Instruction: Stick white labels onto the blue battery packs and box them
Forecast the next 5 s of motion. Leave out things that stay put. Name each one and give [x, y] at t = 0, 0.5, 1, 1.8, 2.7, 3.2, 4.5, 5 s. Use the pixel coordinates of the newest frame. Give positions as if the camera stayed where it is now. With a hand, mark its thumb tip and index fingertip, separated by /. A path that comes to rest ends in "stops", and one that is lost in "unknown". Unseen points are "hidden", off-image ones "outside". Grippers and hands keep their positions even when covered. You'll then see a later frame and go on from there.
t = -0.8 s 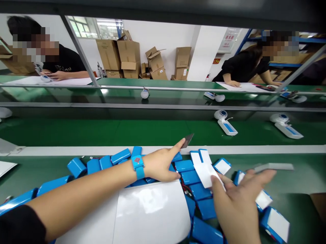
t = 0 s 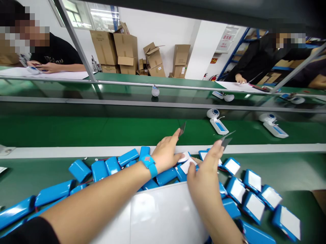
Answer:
white adhesive label: [183, 128] [196, 136] [205, 152] [225, 176] [244, 198] [240, 170] [320, 232] outside
white adhesive label: [227, 141] [221, 141] [217, 142] [221, 195] [233, 202] [241, 207] hidden hidden
white adhesive label: [229, 135] [225, 136] [221, 138] hidden [246, 160] [254, 228] outside outside
left hand: [184, 156]/[179, 130] [184, 158]/[190, 134] [181, 170]/[204, 147] [188, 182]/[222, 169] [202, 199]/[239, 188] [219, 209]/[236, 168] outside/[301, 224] outside/[263, 200]

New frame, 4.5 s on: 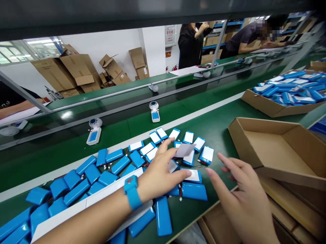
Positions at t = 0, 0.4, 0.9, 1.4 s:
white adhesive label: [184, 150] [209, 197] [199, 199] [196, 195]
left hand: [189, 174]/[187, 151] [188, 192]/[169, 148] [199, 230]/[201, 192] [191, 229]/[183, 165]
right hand: [210, 169]/[219, 153] [219, 196]/[213, 198] [203, 197]/[197, 196] [212, 198]/[209, 188]

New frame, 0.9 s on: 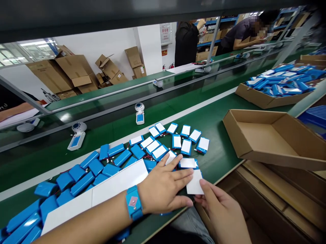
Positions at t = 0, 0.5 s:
left hand: [195, 206]/[197, 176] [187, 203]/[179, 152]
right hand: [199, 180]/[194, 181] [206, 178]/[204, 172]

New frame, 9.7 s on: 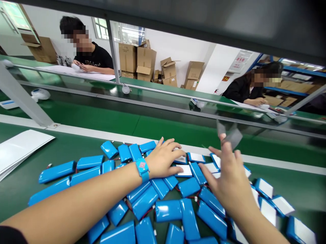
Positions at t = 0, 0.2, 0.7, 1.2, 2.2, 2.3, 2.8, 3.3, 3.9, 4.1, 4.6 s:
white adhesive label: [210, 167] [206, 170] [204, 175] [203, 176] hidden hidden hidden hidden hidden hidden hidden
white adhesive label: [221, 129] [201, 141] [196, 142] [204, 154] [232, 191] [230, 193] [224, 197] [227, 222] [227, 228] stops
white adhesive label: [234, 138] [215, 125] [203, 133] [220, 142] [281, 176] [278, 181] [261, 186] [285, 219] outside outside outside
left hand: [182, 172]/[186, 157] [187, 173]/[191, 166] [201, 184]/[202, 175] [200, 188]/[203, 177] [197, 198]/[200, 196] [198, 197]/[202, 195] [214, 211]/[219, 205] [221, 218]/[226, 217] outside/[231, 241] outside outside
right hand: [203, 162]/[219, 142] [206, 157]/[217, 130] [203, 162]/[200, 135] unknown

